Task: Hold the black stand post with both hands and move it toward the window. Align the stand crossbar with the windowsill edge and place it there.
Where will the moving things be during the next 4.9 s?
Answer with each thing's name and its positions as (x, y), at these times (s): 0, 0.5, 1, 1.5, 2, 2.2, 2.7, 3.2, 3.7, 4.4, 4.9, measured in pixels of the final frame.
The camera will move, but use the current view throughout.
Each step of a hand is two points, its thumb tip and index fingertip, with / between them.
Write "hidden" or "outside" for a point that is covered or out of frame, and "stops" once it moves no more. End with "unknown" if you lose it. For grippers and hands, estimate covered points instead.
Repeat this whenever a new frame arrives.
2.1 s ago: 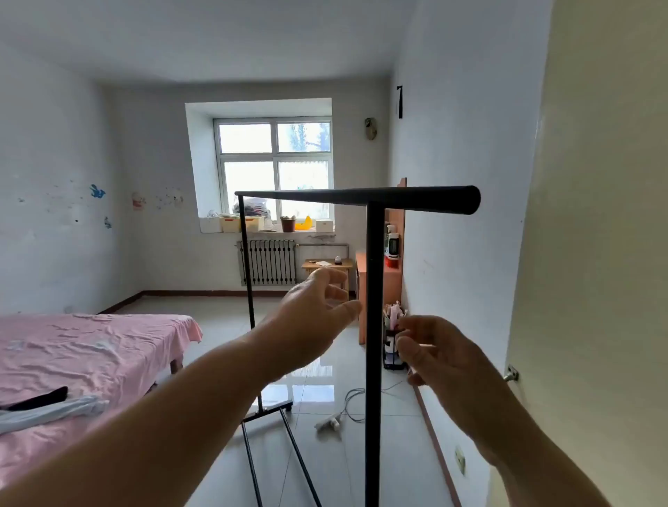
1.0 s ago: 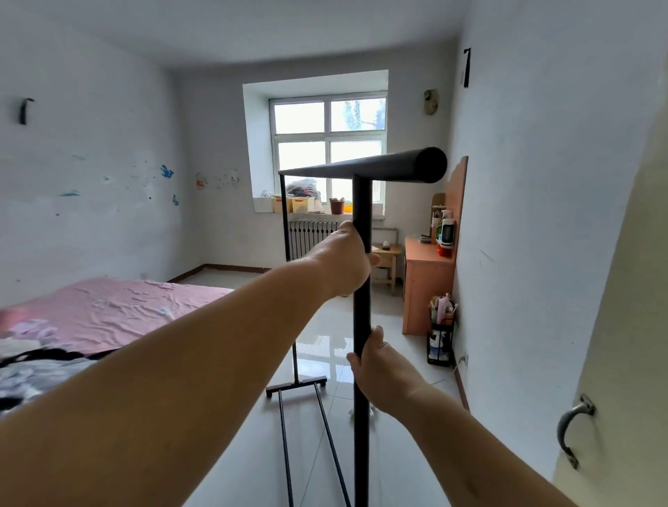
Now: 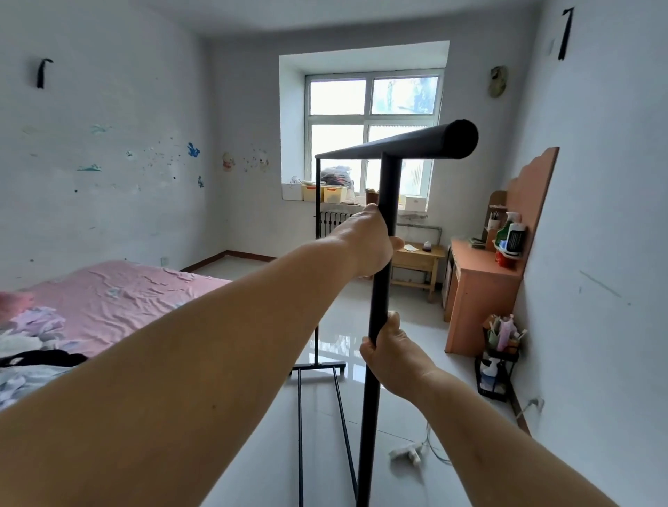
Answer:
black metal clothes rack: (379, 295) (338, 248) (323, 218) (323, 206) (322, 198) (320, 196) (324, 192) (326, 189) (341, 187) (365, 179) (373, 178)
left hand: (403, 240)/(382, 226) (351, 210)/(340, 207) (329, 192)/(322, 189) (328, 184)/(322, 182) (325, 180)/(320, 179) (323, 179)/(318, 178) (327, 177)/(322, 174) (329, 176)/(325, 175) (344, 174)/(339, 172) (362, 163)/(359, 162) (368, 158)/(364, 158)
right hand: (393, 352)/(385, 342) (355, 289)/(339, 277) (332, 250)/(323, 242) (321, 227)/(319, 211) (322, 210)/(328, 201) (319, 210)/(318, 199) (331, 206)/(323, 204) (323, 195)/(323, 197) (339, 195)/(339, 194) (362, 193)/(362, 192) (370, 192)/(370, 191)

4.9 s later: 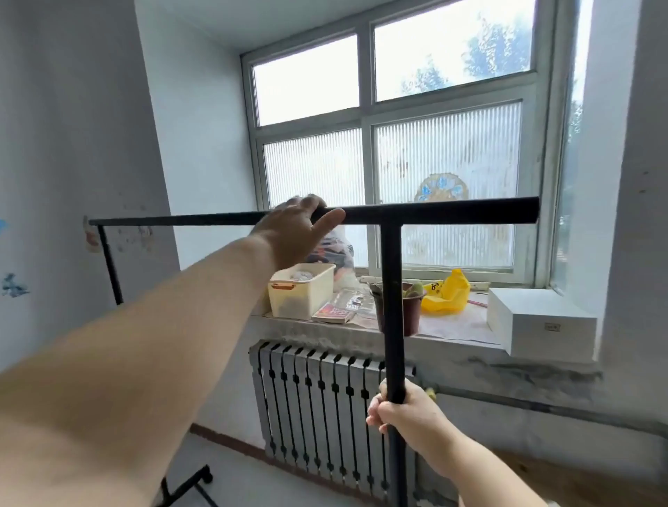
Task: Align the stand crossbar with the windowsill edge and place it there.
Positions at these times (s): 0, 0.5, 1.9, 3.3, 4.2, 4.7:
black metal clothes rack: (394, 335) (429, 341) (297, 293) (227, 264) (175, 257) (162, 258)
left hand: (344, 211)/(325, 216) (378, 226)/(349, 226) (258, 223)/(237, 223) (200, 224)/(183, 225) (149, 230)/(135, 228) (129, 239)/(123, 227)
right hand: (380, 416)/(379, 406) (417, 417)/(416, 405) (295, 346)/(294, 337) (221, 291)/(227, 288) (171, 273)/(180, 264) (161, 271)/(167, 271)

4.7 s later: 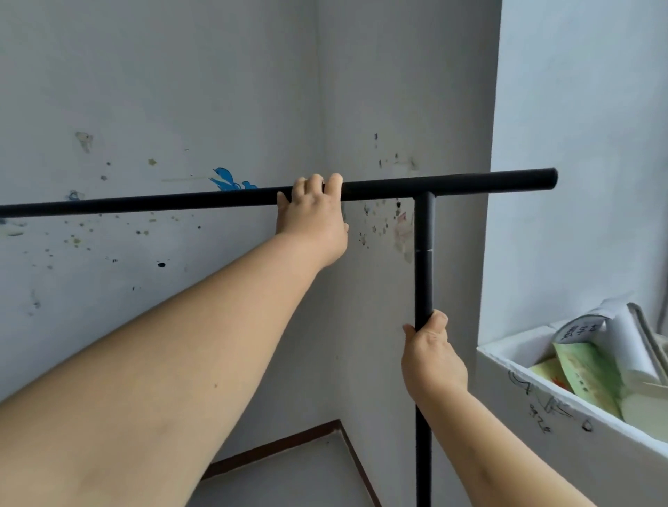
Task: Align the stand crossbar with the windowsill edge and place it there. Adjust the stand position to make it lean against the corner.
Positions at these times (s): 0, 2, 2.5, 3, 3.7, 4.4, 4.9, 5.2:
black metal clothes rack: (424, 287) (308, 232) (296, 223) (291, 223) (295, 225) outside stops
left hand: (343, 218)/(332, 179) (268, 208)/(266, 187) (262, 206)/(260, 186) (256, 205)/(255, 184) (260, 205)/(257, 182) (235, 247)/(229, 227) (117, 303)/(104, 296) (25, 345)/(6, 342)
right hand: (414, 322)/(428, 324) (313, 268)/(302, 259) unknown

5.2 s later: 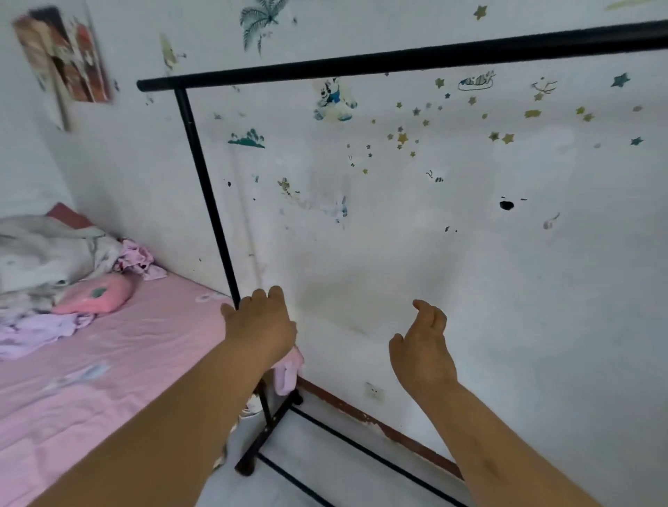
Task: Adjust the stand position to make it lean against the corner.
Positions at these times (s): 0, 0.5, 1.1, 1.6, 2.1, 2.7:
black metal clothes rack: (214, 220) (214, 220) (192, 205) (220, 203) (231, 200) (228, 201)
left hand: (291, 317)/(276, 297) (223, 282)/(199, 271) (220, 238)/(202, 236) (238, 230)/(234, 234) (249, 228)/(245, 232) (250, 245)/(242, 243)
right hand: (399, 334)/(418, 303) (304, 291)/(311, 268) (281, 266)/(290, 253) (283, 271)/(294, 261) (292, 267)/(305, 256) (296, 271)/(310, 260)

